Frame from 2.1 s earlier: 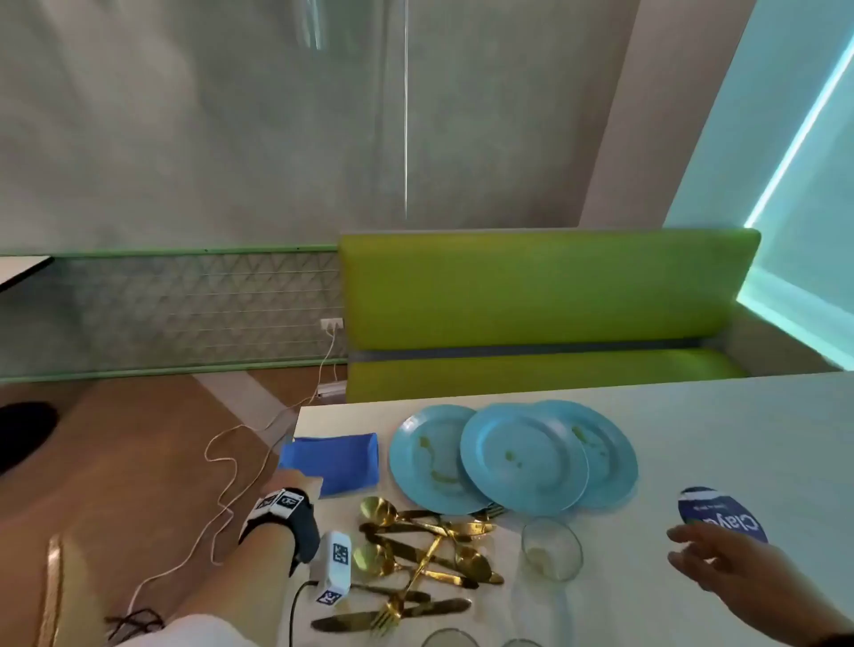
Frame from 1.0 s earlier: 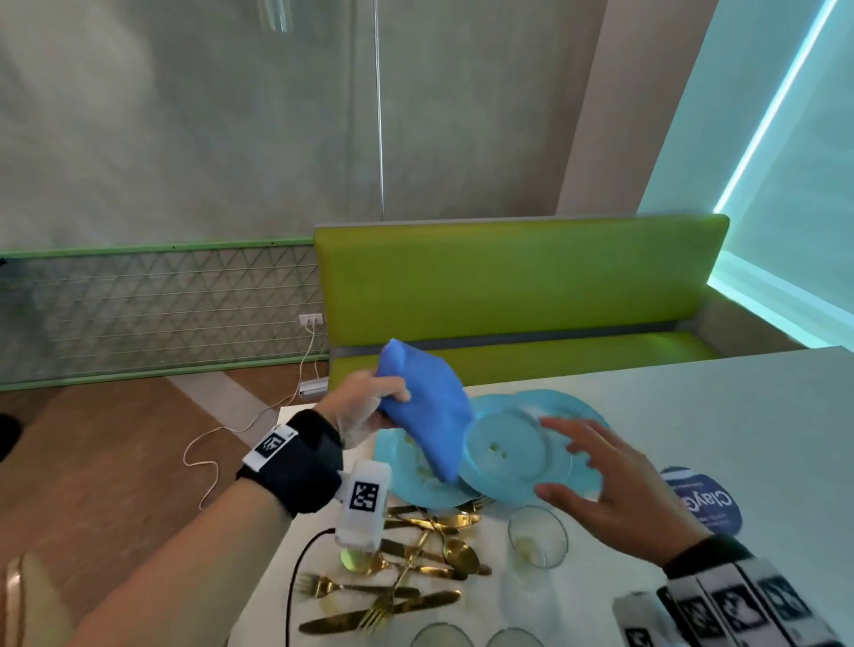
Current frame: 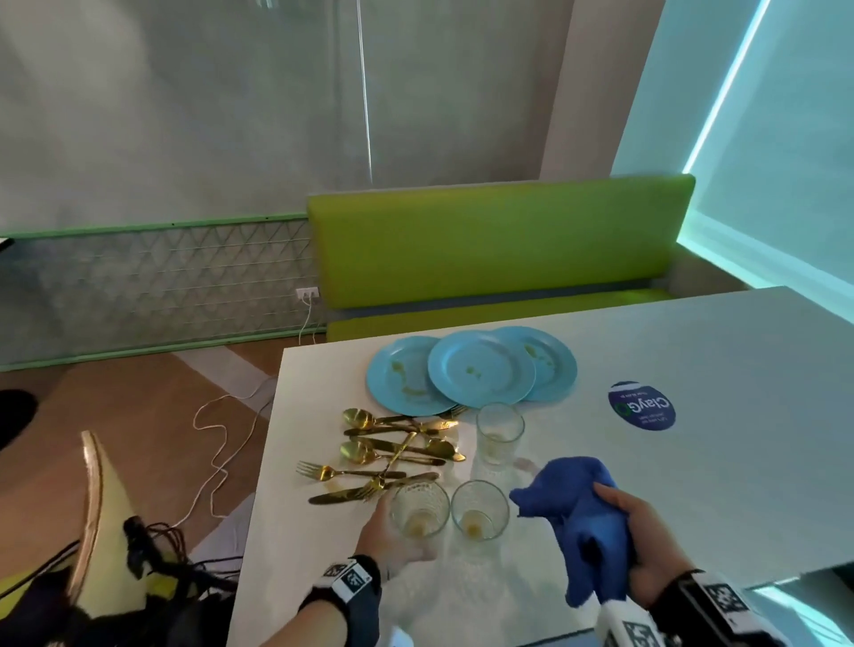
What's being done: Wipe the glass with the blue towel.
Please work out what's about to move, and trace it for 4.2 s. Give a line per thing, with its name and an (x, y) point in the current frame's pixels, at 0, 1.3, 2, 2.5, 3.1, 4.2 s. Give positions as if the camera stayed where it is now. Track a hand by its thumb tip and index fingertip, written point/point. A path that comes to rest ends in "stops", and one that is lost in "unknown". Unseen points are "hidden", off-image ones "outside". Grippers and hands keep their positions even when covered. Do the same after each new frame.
blue towel: (580, 520) (507, 506) (461, 525) (444, 491) (456, 539) (500, 471)
clear drinking glass: (419, 514) (434, 518) (440, 485) (442, 487) (434, 497) (341, 533)
left hand: (443, 557)/(397, 487) (429, 553)/(441, 488) (442, 518)/(449, 457) (436, 518)/(450, 459) (433, 527)/(435, 471) (358, 580)/(320, 479)
right hand: (591, 486)/(567, 504) (456, 563)/(436, 546) (434, 517)/(417, 492) (452, 516)/(434, 496) (434, 535)/(412, 518) (513, 479)/(484, 447)

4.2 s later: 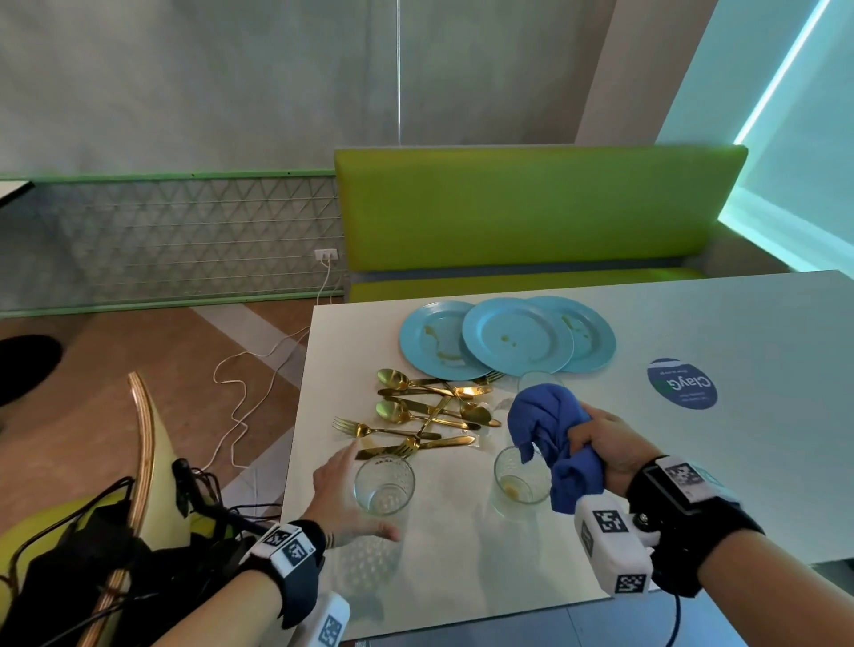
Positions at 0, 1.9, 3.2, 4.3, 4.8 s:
blue towel: (554, 438) (543, 512) (563, 492) (591, 433) (637, 405)
clear drinking glass: (520, 480) (545, 502) (512, 487) (458, 471) (458, 471)
left hand: (409, 535)/(360, 435) (541, 534)/(548, 470) (532, 533)/(511, 455) (510, 552)/(471, 549) (536, 404)/(487, 395)
right hand: (567, 447)/(539, 413) (545, 534)/(527, 514) (580, 507)/(542, 485) (603, 443)/(574, 416) (643, 410)/(619, 385)

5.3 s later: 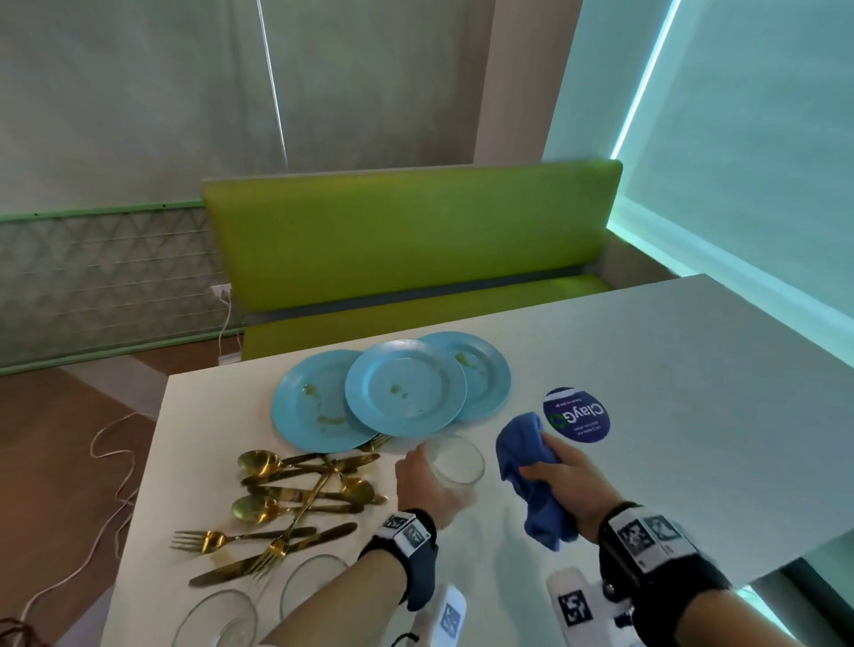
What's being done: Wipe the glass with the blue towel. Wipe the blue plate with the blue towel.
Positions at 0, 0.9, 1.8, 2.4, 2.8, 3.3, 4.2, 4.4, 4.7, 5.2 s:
blue towel: (532, 476) (493, 599) (495, 631) (499, 541) (446, 562) (431, 565) (502, 466) (521, 418) (516, 390) (449, 370)
clear drinking glass: (454, 468) (492, 586) (474, 598) outside outside outside hidden hidden hidden hidden
left hand: (483, 492)/(445, 447) (492, 635)/(501, 543) (506, 644)/(479, 547) outside/(410, 619) outside outside (406, 395)/(393, 401) (412, 390)/(397, 402) (386, 400)/(380, 407) (370, 360)/(372, 365)
right hand: (529, 475)/(518, 463) outside/(491, 632) outside/(471, 620) (518, 552)/(495, 536) (467, 569)/(443, 558) (451, 572)/(425, 559) (507, 477)/(496, 453) (527, 424)/(518, 408) (524, 394)/(510, 382) (446, 374)/(432, 347)

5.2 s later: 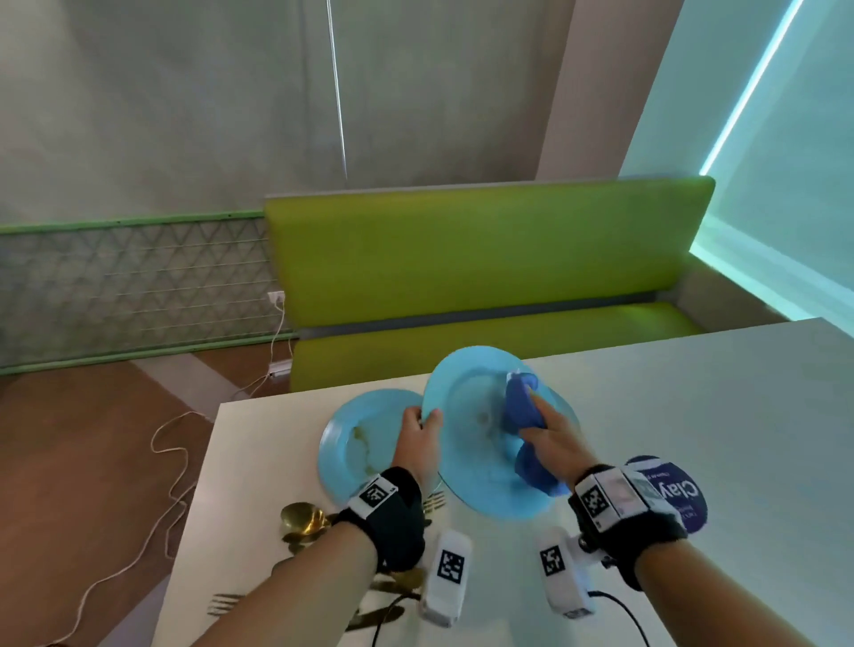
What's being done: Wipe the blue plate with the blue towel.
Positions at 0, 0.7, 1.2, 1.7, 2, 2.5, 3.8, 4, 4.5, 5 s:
blue towel: (527, 427) (469, 471) (471, 537) (524, 562) (550, 471) (540, 546) (537, 615) (615, 545) (648, 505) (638, 485)
large light blue plate: (491, 432) (502, 450) (500, 475) (515, 459) (534, 489) (534, 506) (527, 482) (529, 510) (533, 597) (528, 607)
left hand: (441, 410)/(443, 416) (424, 398)/(439, 388) (422, 425)/(441, 419) (450, 412)/(471, 405) (483, 438)/(502, 428) (474, 447)/(479, 436) (473, 463)/(483, 447) (472, 468)/(484, 455) (468, 541)/(468, 533) (495, 509)/(491, 516)
right hand: (525, 432)/(507, 398) (469, 519)/(438, 470) (484, 603)/(439, 547) (513, 552)/(486, 534) (540, 464)/(539, 427) (555, 513)/(531, 472) (545, 611)/(504, 563) (620, 530)/(609, 483) (662, 489)/(659, 439) (647, 471)/(642, 428)

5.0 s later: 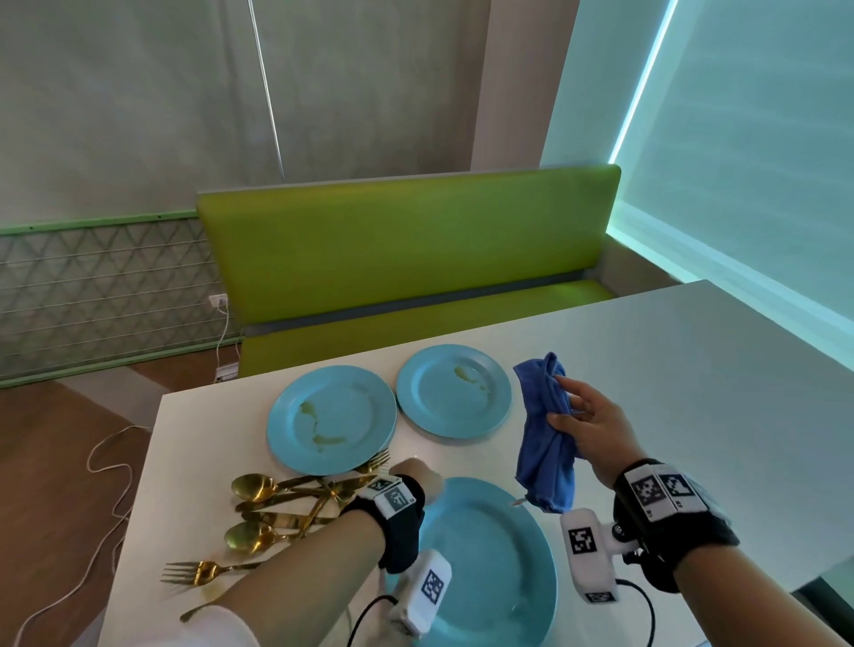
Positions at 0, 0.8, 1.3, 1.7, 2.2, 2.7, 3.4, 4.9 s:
blue towel: (544, 432) (562, 411) (502, 377) (492, 377) (477, 406) (500, 397) (547, 420) (463, 418)
light blue plate: (454, 391) (457, 370) (490, 371) (462, 419) (468, 428) (470, 439) (475, 555) (477, 573)
light blue plate: (331, 420) (331, 420) (331, 420) (331, 420) (331, 420) (331, 420) (331, 420) (344, 382)
left hand: (426, 470)/(425, 478) (440, 388)/(435, 381) (430, 342)/(447, 343) (404, 376)/(432, 377) (413, 390)/(440, 392) (428, 400)/(450, 405) (431, 473)/(435, 475) (300, 379)/(295, 385)
right hand: (551, 418)/(548, 381) (566, 399)/(562, 371) (495, 384)/(492, 360) (489, 375)/(492, 347) (476, 395)/(483, 358) (498, 392)/(506, 343) (569, 412)/(558, 370) (462, 405)/(452, 378)

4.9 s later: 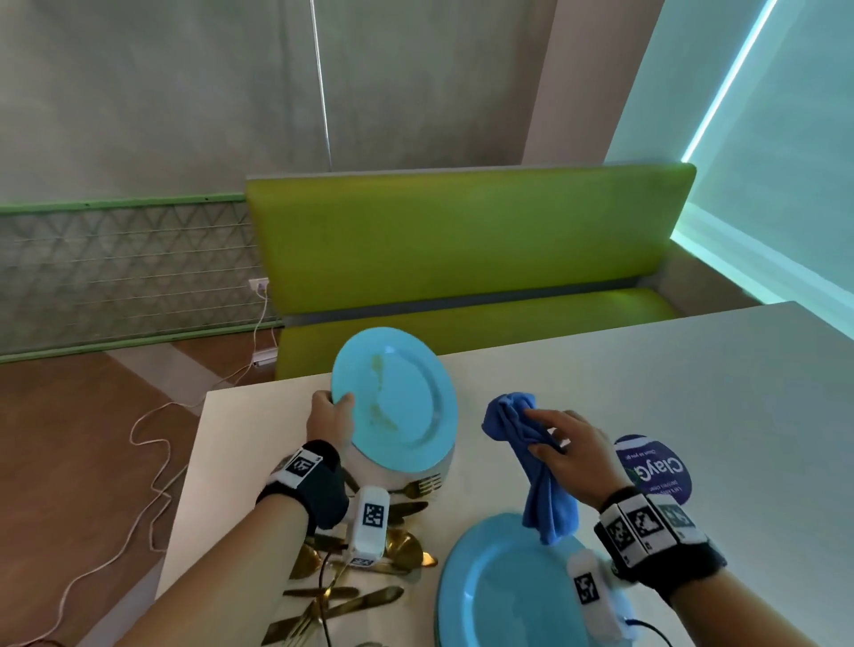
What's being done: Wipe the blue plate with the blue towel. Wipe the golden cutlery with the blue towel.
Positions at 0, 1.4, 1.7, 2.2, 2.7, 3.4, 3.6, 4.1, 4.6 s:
blue towel: (534, 460) (450, 519) (520, 481) (525, 467) (544, 475) (618, 508) (603, 510) (561, 511) (554, 491)
light blue plate: (395, 399) (482, 497) (462, 536) (481, 519) (489, 530) (519, 591) (526, 604) (518, 611) (518, 611)
left hand: (351, 395)/(344, 400) (411, 438)/(429, 430) (396, 470)/(420, 469) (424, 464)/(444, 447) (441, 479)/(462, 467) (465, 527)/(468, 521) (450, 563)/(455, 561) (435, 532)/(425, 536) (371, 489)/(379, 486)
right hand: (533, 445)/(522, 411) (455, 521)/(422, 486) (532, 482)/(511, 456) (539, 465)/(523, 446) (552, 476)/(539, 436) (635, 492)/(611, 460) (617, 492)/(598, 457) (567, 487)/(550, 456) (558, 470)/(547, 441)

